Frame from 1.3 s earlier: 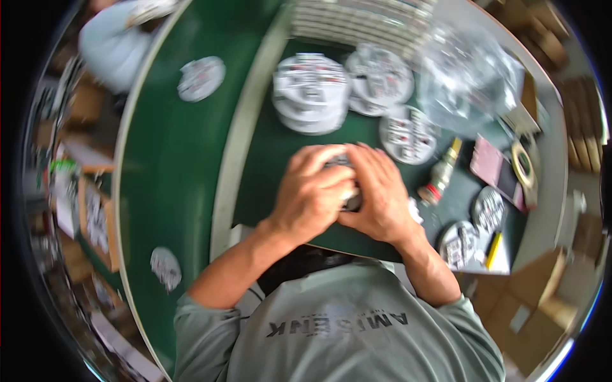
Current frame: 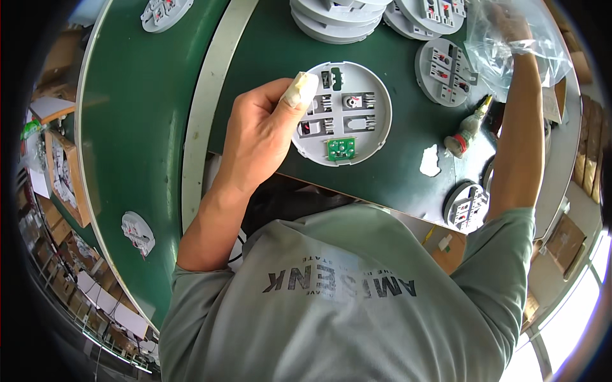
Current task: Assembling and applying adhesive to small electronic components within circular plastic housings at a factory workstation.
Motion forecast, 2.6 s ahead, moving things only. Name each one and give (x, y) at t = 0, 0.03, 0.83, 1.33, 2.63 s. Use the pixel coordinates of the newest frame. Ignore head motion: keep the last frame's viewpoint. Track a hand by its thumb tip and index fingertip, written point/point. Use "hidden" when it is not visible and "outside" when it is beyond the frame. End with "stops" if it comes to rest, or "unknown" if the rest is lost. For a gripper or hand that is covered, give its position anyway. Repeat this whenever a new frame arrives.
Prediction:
round white plastic housing with circuit board: (340, 113) (337, 112) (333, 114) (329, 116) (141, 65)
left hand: (307, 82)/(312, 110) (304, 82)/(308, 111) (297, 79)/(309, 100) (291, 85)/(306, 98) outside
right hand: (501, 9)/(503, 8) (493, 6)/(496, 5) outside outside (501, 4)/(505, 1)

